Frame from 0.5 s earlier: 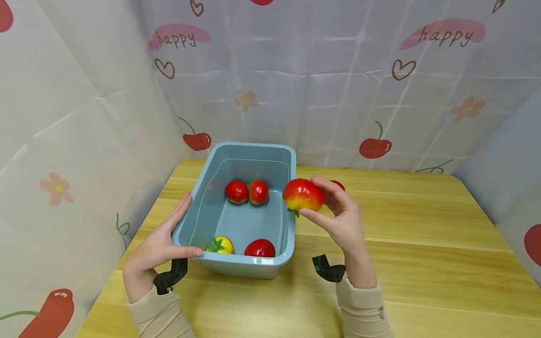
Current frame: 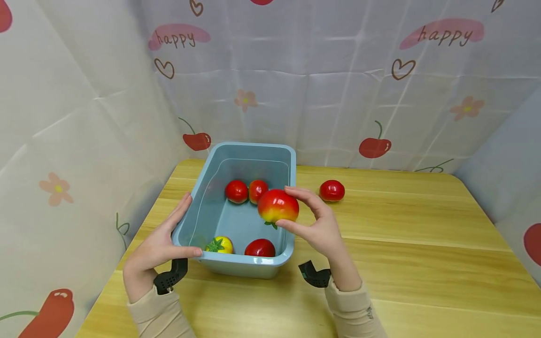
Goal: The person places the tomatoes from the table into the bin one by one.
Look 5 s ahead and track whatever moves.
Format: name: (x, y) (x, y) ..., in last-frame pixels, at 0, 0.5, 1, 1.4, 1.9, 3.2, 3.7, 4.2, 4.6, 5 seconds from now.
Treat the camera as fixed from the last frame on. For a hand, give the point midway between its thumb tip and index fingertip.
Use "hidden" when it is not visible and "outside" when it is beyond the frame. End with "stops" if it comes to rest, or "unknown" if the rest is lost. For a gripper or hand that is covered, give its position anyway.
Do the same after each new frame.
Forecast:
red and yellow tomato with green stem: (278, 207) (259, 232) (230, 221) stops
right hand: (285, 206) (283, 208) (300, 199) (324, 188) (333, 183) (338, 185) (338, 188) stops

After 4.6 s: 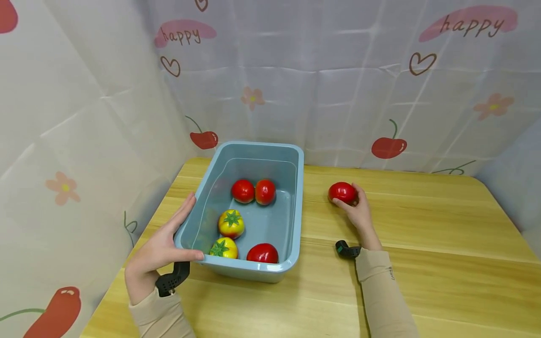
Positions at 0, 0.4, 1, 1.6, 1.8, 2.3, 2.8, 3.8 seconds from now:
glossy red tomato: (341, 193) (342, 196) (342, 198) (344, 188) (344, 187) (336, 190) (313, 200) (276, 218)
right hand: (347, 191) (348, 193) (348, 193) (351, 183) (351, 182) (342, 184) (318, 193) (283, 211)

